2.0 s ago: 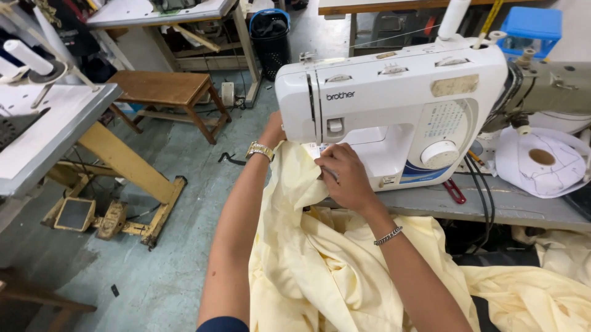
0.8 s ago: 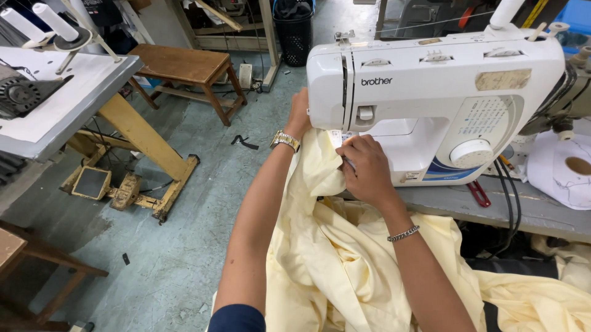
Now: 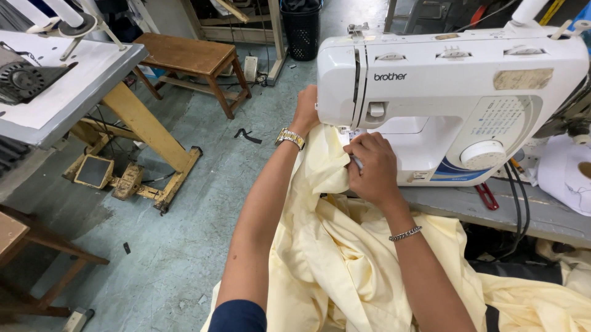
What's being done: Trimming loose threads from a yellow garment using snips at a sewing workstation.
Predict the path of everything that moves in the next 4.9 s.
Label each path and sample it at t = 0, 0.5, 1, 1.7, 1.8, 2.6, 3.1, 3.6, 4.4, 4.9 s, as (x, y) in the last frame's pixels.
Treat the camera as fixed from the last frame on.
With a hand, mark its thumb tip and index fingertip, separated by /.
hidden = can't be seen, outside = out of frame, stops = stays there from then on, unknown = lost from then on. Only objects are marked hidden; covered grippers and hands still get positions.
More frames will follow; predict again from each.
left hand: (334, 96)/(325, 105) (332, 96)/(324, 106) (332, 98)/(325, 106) (336, 103)/(328, 109) (337, 103)/(328, 110) (334, 104)/(328, 110) (330, 107)/(323, 111) (332, 104)/(324, 108) (330, 104)/(325, 99) (329, 107)/(325, 103)

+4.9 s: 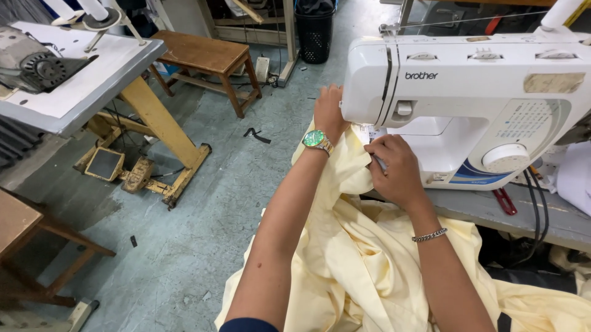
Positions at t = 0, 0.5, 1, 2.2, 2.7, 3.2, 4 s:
left hand: (347, 107)/(343, 102) (351, 107)/(347, 105) (350, 108)/(343, 111) (329, 155)/(331, 164) (329, 153)/(327, 167) (330, 155)/(319, 172) (317, 166)/(315, 170)
right hand: (370, 156)/(364, 151) (394, 128)/(383, 137) (404, 120)/(393, 114) outside outside/(570, 74) outside (375, 184)/(385, 195)

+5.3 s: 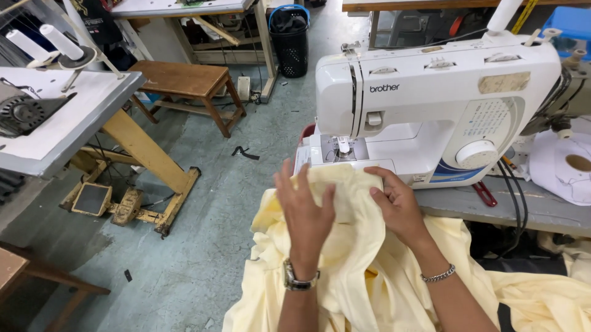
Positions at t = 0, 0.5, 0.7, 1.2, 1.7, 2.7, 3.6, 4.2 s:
pale yellow garment: (346, 256) (346, 257) (348, 258) (349, 257) (348, 254) (349, 248) (352, 247) (367, 247)
left hand: (333, 189)/(307, 165) (326, 174)/(323, 160) (345, 177)/(344, 167) (332, 162)/(333, 147) (326, 153)/(322, 142) (343, 155)/(335, 142) stops
right hand: (377, 189)/(370, 171) (376, 188)/(364, 181) (376, 187)/(362, 177) (359, 183)/(352, 164) (349, 175)/(352, 156) (352, 155)/(352, 141) stops

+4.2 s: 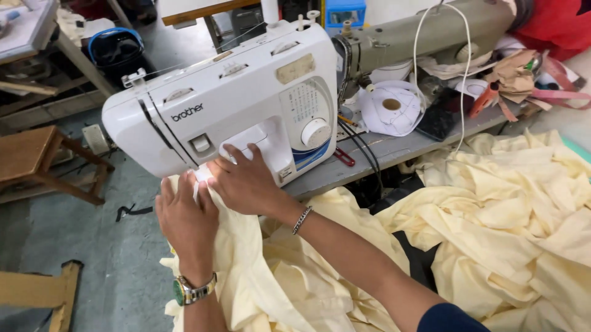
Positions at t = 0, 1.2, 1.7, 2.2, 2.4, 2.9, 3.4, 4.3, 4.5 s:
pale yellow garment: (272, 263) (255, 273) (253, 273) (253, 274) (253, 274) (252, 273) (251, 270) (249, 272) (246, 274)
left hand: (202, 185)/(193, 175) (206, 188)/(191, 174) (205, 189)/(189, 175) (204, 189)/(187, 176) (204, 188)/(188, 174) (204, 190)/(187, 173) (205, 191)/(187, 175) (209, 189)/(179, 165) (206, 194)/(186, 173)
right hand: (213, 181)/(212, 171) (216, 176)/(220, 149) (218, 176)/(218, 148) (214, 176)/(218, 150) (212, 177)/(218, 151) (214, 176)/(218, 150) (219, 180)/(216, 158) (248, 204)/(212, 189) (230, 204)/(213, 201)

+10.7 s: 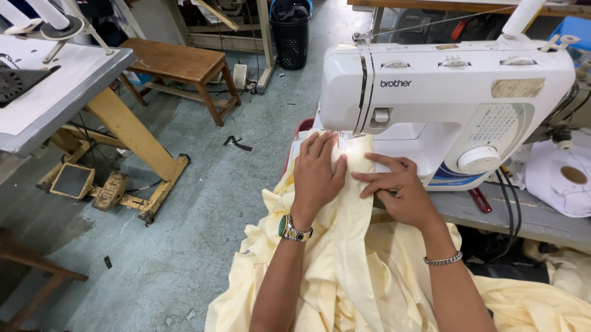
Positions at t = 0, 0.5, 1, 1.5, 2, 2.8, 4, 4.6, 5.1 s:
pale yellow garment: (337, 247) (334, 243) (336, 250) (335, 247) (329, 246) (336, 245) (337, 250) (336, 253) (340, 260)
red thread snips: (479, 199) (479, 199) (479, 199) (479, 199) (479, 199) (479, 199) (482, 202) (480, 205) (451, 223)
left hand: (345, 156)/(336, 135) (347, 158)/(335, 138) (347, 158)/(337, 139) (347, 157)/(336, 137) (343, 156)/(332, 137) (348, 157)/(337, 137) (331, 175)/(323, 177) (339, 194)/(333, 195) (368, 221)/(353, 218)
right hand: (375, 189)/(358, 196) (463, 143)/(449, 142) (548, 81)/(554, 58) (545, 76)/(535, 86) (452, 144)/(449, 144) (373, 140)/(370, 140) (473, 198)/(481, 195) (490, 215)/(484, 211) (457, 219)/(448, 219)

